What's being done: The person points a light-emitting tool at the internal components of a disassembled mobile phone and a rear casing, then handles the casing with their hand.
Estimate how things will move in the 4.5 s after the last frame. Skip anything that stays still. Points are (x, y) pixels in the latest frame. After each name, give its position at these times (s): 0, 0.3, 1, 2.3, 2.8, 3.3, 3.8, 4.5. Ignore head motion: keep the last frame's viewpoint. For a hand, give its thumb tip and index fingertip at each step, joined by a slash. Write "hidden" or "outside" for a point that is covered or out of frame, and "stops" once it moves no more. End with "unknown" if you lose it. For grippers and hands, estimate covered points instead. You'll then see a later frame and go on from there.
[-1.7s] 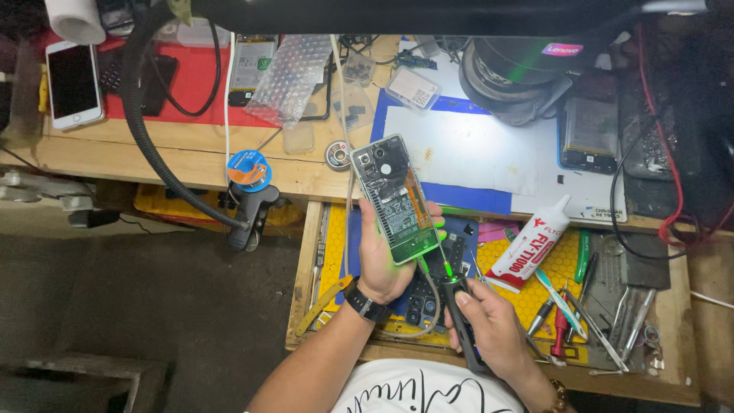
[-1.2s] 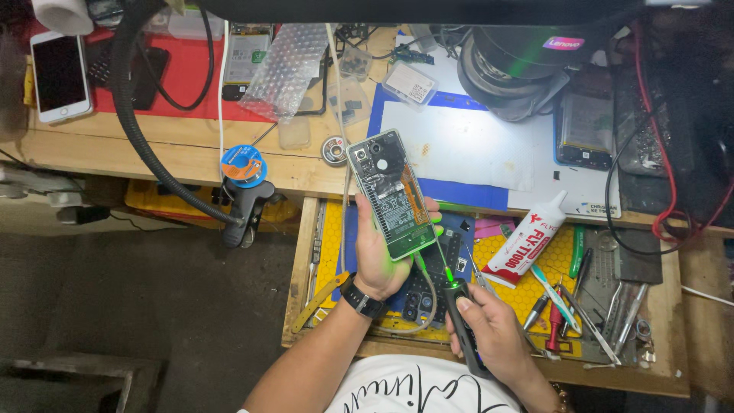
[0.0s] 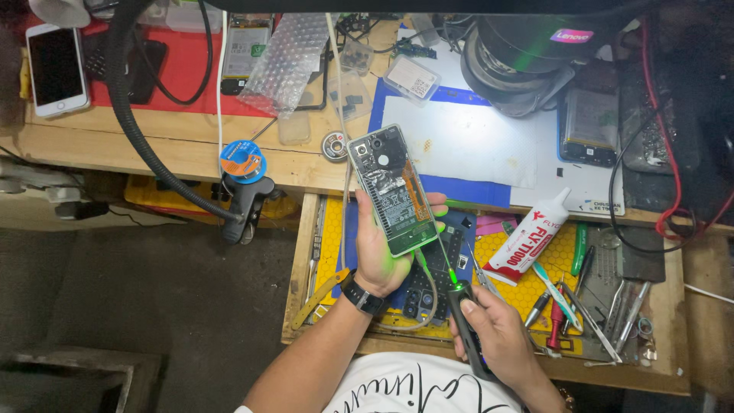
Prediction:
black rotary tool with green light: (468, 321) (466, 321) (466, 318) (460, 303) (458, 298) (456, 294) (454, 290) (451, 286)
right hand: (464, 303)/(453, 311) (464, 303)/(452, 308) (463, 301)/(450, 306) (458, 282)/(447, 292) (457, 277)/(442, 281) (453, 272)/(442, 282) (451, 267)/(439, 277) (449, 262)/(436, 269)

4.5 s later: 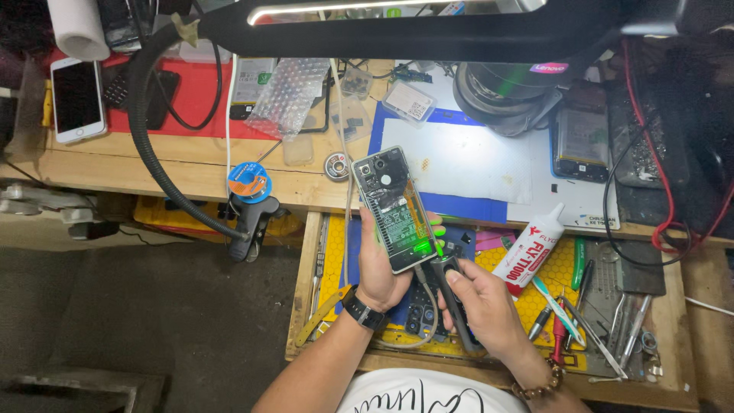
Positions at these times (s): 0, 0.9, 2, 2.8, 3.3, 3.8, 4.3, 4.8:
black rotary tool with green light: (454, 298) (457, 303) (459, 313) (458, 312) (458, 311) (458, 310) (459, 303) (460, 298)
right hand: (451, 275)/(439, 282) (456, 278)/(443, 282) (457, 293)/(444, 294) (455, 291)/(442, 293) (455, 290)/(442, 291) (454, 287)/(441, 289) (454, 282)/(444, 288) (457, 277)/(443, 276)

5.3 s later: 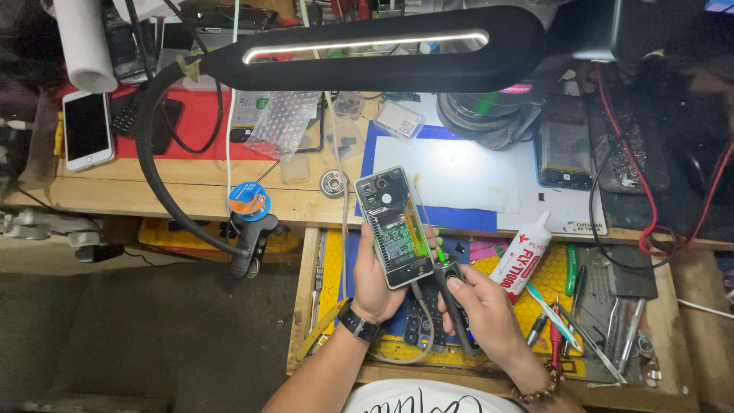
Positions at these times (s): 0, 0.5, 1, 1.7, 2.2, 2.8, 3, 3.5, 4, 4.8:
opened smartphone with exposed internals: (395, 227) (391, 243) (383, 246) (381, 252) stops
black rotary tool with green light: (455, 303) (465, 323) (457, 325) (455, 323) (454, 322) (454, 317) (453, 316) (450, 312) stops
left hand: (361, 220)/(422, 218) (338, 217)/(410, 216) (328, 214)/(376, 183) (321, 216)/(372, 187) stops
right hand: (453, 282)/(442, 287) (464, 307)/(450, 310) (455, 310)/(441, 308) (451, 306)/(439, 304) (448, 304)/(438, 310) (448, 299)/(436, 299) (447, 298)/(441, 293) (443, 293)/(442, 289) stops

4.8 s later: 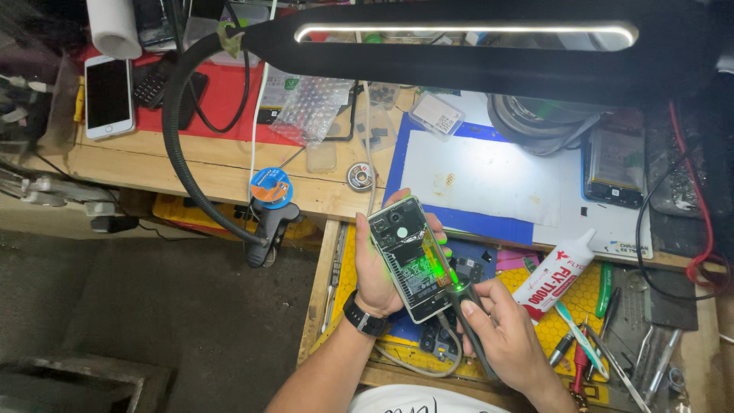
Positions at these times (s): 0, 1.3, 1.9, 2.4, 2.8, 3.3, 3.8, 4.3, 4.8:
opened smartphone with exposed internals: (413, 259) (413, 259) (415, 260) (410, 258) (410, 260) (411, 260) (414, 256) (406, 273) (405, 280)
black rotary tool with green light: (473, 326) (472, 316) (471, 314) (472, 321) (465, 322) (463, 320) (510, 323) (536, 346) (514, 351)
left hand: (354, 213)/(410, 191) (356, 212)/(411, 190) (359, 214)/(416, 191) (354, 214)/(411, 192) (355, 214)/(411, 191) (358, 214)/(414, 190) (360, 198)/(419, 182) (415, 191)/(466, 227) (421, 215)/(461, 245)
right hand: (466, 306)/(466, 301) (464, 298)/(463, 294) (466, 297)/(463, 289) (463, 303)/(462, 295) (455, 306)/(459, 298) (452, 304)/(455, 298) (510, 304)/(496, 296) (545, 324)/(518, 316) (507, 338)/(495, 323)

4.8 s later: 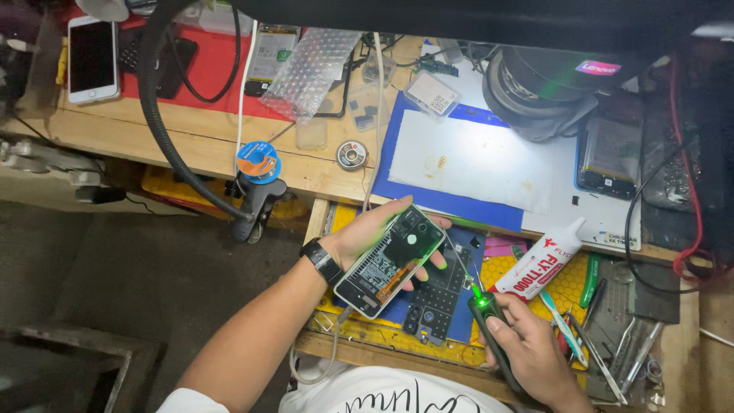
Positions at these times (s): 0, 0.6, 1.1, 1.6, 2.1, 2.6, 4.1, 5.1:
black rotary tool with green light: (497, 335) (500, 325) (501, 324) (496, 323) (494, 323) (490, 322) (461, 328) (457, 329)
left hand: (409, 196)/(449, 227) (412, 195)/(453, 225) (414, 195)/(455, 226) (413, 193)/(454, 226) (414, 194)/(455, 226) (413, 194)/(455, 225) (390, 175)/(456, 221) (392, 175)/(456, 222)
right hand: (490, 322)/(479, 307) (492, 319)/(486, 300) (492, 316)/(487, 298) (485, 317)/(482, 293) (483, 314)/(480, 296) (482, 315)/(479, 298) (448, 323)/(446, 307) (444, 326)/(443, 310)

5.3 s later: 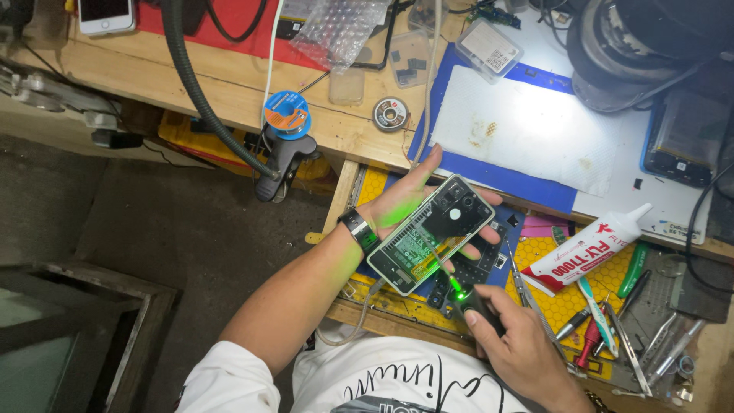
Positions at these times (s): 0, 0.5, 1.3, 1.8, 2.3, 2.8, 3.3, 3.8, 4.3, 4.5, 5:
opened smartphone with exposed internals: (431, 234) (429, 237) (426, 236) (430, 235) (429, 237) (428, 238) (427, 238) (429, 240) (432, 227) (461, 199) (496, 185)
black rotary tool with green light: (482, 319) (474, 328) (522, 326) (525, 323) (516, 322) (513, 320) (514, 318) (512, 316) (536, 317) (534, 319) (538, 340)
left hand: (433, 144)/(498, 201) (430, 147)/(497, 202) (425, 145)/(493, 199) (416, 146)/(487, 184) (414, 145)/(487, 181) (413, 147)/(483, 184) (413, 146)/(483, 182) (416, 148)/(485, 185) (449, 174)/(462, 169) (482, 152)/(472, 129) (519, 142)/(506, 98)
right hand: (470, 315)/(466, 292) (461, 329)/(462, 297) (520, 317)/(505, 291) (517, 321)/(515, 296) (508, 316)/(504, 294) (505, 316)/(503, 292) (507, 311)/(501, 292) (505, 312)/(503, 291) (538, 309)/(527, 279) (530, 319)/(532, 290) (536, 335)/(537, 307)

